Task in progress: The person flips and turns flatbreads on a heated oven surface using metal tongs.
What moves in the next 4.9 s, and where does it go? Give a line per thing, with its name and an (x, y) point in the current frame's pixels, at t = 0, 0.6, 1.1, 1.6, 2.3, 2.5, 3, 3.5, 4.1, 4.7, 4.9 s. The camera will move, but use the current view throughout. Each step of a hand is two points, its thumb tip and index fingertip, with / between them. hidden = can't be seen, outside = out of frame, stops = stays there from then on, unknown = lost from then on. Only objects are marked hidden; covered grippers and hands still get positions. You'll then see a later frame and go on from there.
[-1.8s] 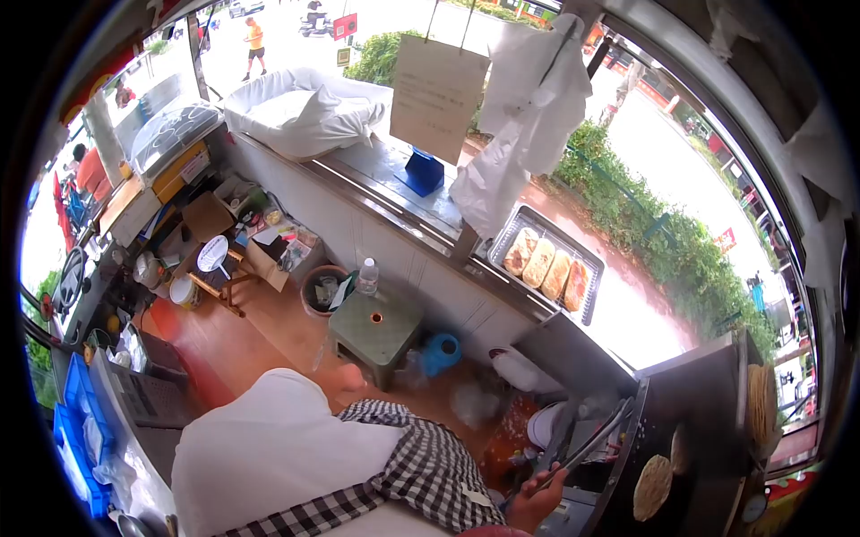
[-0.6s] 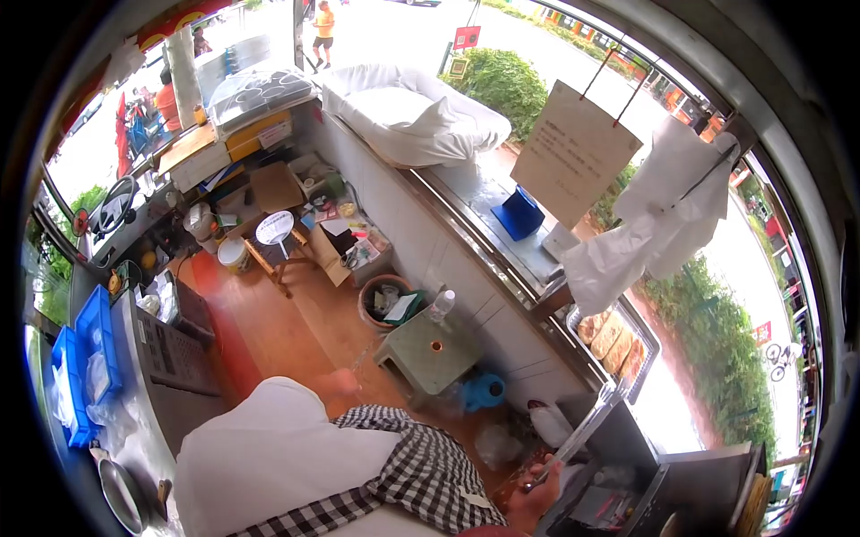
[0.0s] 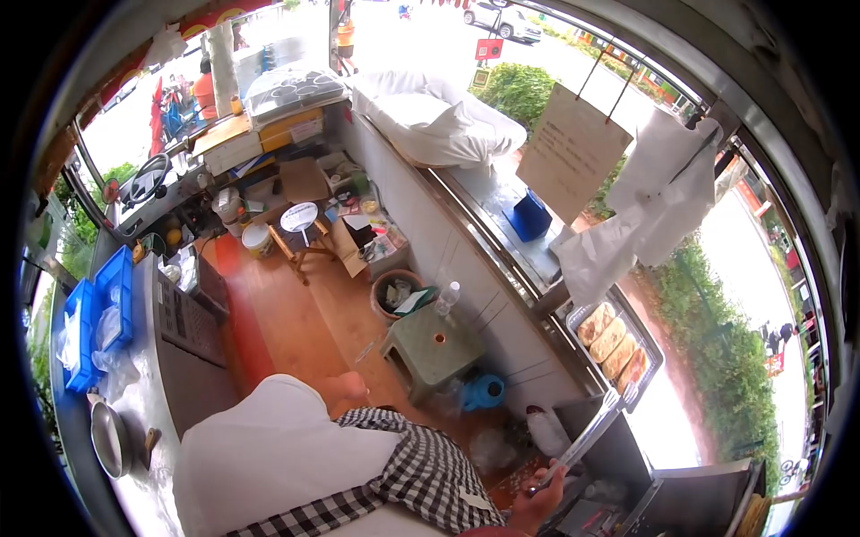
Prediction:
metal tongs: (580, 440) (584, 445) (587, 456) (599, 441) outside outside outside outside outside outside outside
left hand: (367, 394)/(358, 392) (362, 413)/(355, 412) (365, 404)/(358, 403) (365, 380)/(357, 380) (373, 384)/(369, 383) (381, 383)/(377, 381) (397, 395)/(393, 392) stops
right hand: (567, 469)/(554, 462) (567, 478)/(556, 471) (568, 486)/(559, 478) (555, 485)/(552, 468) outside/(560, 535) outside outside outside outside outside outside

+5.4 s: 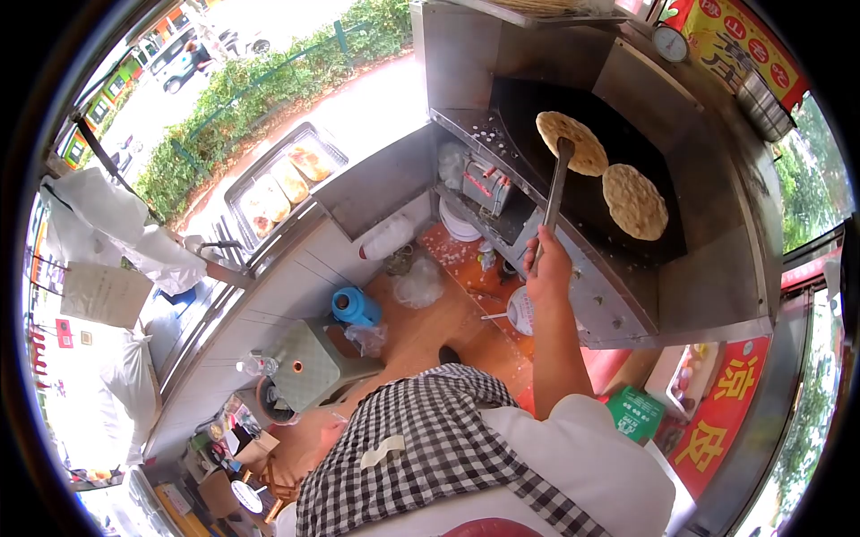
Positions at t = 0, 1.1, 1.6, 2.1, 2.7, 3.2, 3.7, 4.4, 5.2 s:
metal tongs: (554, 204) (586, 237) (566, 227) (569, 243) (577, 255) (569, 254) (585, 264) (571, 258) (486, 225)
round flatbread: (571, 144) (572, 155) (577, 160) (588, 172) (597, 183) (596, 181) (606, 190) (613, 194) (599, 213)
right hand: (543, 228)/(539, 232) (568, 266)/(555, 276) (552, 260)/(542, 267) (555, 269)/(547, 274) (558, 287)/(548, 291) (554, 280)/(547, 287) (555, 297)/(544, 301) (553, 280)/(545, 291) (480, 268)/(473, 268)

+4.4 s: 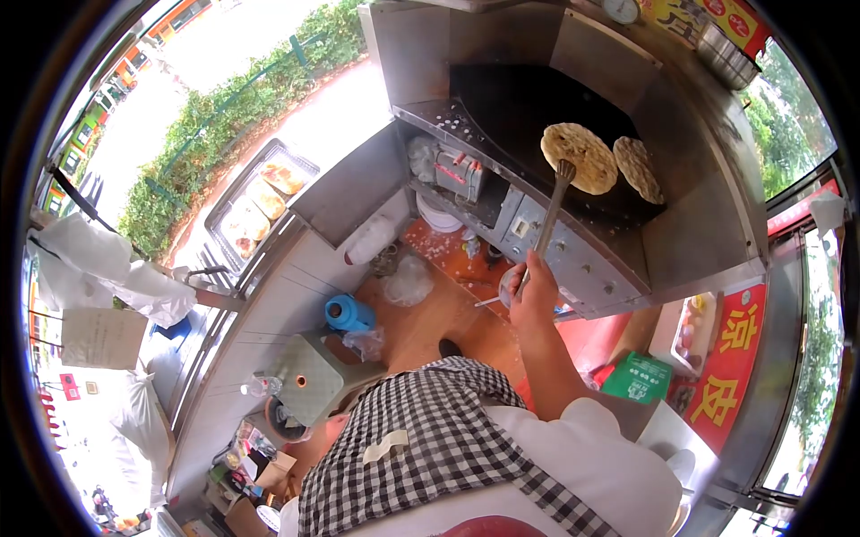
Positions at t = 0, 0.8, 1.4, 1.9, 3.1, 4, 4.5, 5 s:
metal tongs: (548, 227) (459, 208) (364, 224) (309, 264) (272, 304) (306, 283) (296, 273) (319, 249)
round flatbread: (579, 157) (632, 195) stops
right hand: (534, 252)/(528, 263) (459, 251)/(453, 252) (392, 255)/(391, 262) (341, 292)/(341, 295) (306, 389)/(310, 344) (320, 350)/(322, 312) (326, 348)/(325, 323) (347, 341)/(346, 320)

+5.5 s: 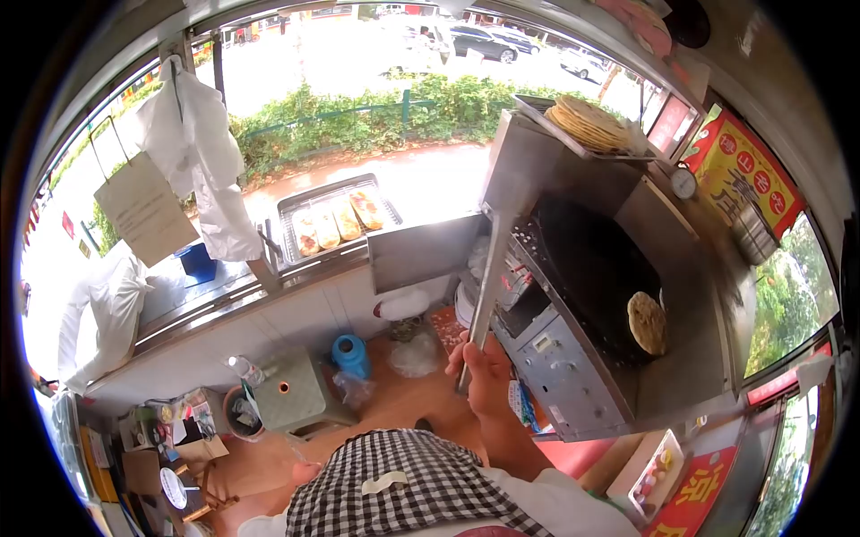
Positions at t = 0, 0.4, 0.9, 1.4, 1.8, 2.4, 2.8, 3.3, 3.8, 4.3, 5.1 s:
metal tongs: (486, 293) (490, 282) (454, 272) (453, 265) (448, 267) (450, 275) (440, 280) (437, 286) (422, 278) (415, 272) (370, 286)
right hand: (469, 348)/(463, 333) (470, 347)/(468, 331) (445, 348)/(443, 333) (439, 342)/(436, 332) (440, 344)/(436, 332) (440, 346)/(437, 338) (435, 348)/(432, 342) (431, 347)/(427, 342) (422, 339)/(417, 334) (412, 339)/(409, 328) (378, 352)/(377, 344)

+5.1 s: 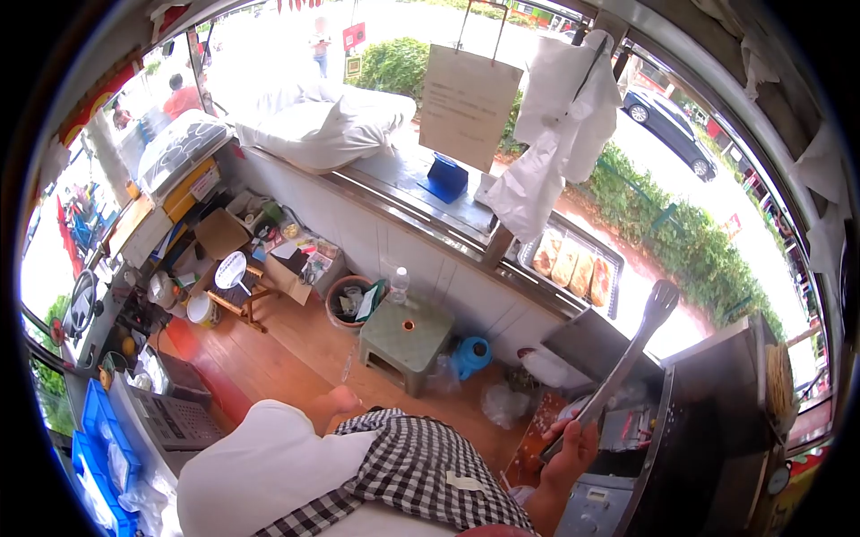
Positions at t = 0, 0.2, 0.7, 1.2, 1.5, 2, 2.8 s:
metal tongs: (617, 376) (613, 369) (558, 345) (456, 313) (431, 296) (424, 269) (374, 206)
left hand: (359, 403)/(353, 406) (358, 399)/(352, 403) (339, 393)/(334, 397) (309, 391)/(303, 395) (309, 393)/(305, 397) (305, 382)/(303, 388) (264, 310)/(264, 316)
right hand: (576, 421)/(575, 413) (569, 417)/(568, 406) (521, 397)/(524, 388) (435, 371)/(445, 363) (425, 350)/(434, 344) (426, 307)/(432, 303) (368, 232)/(384, 228)

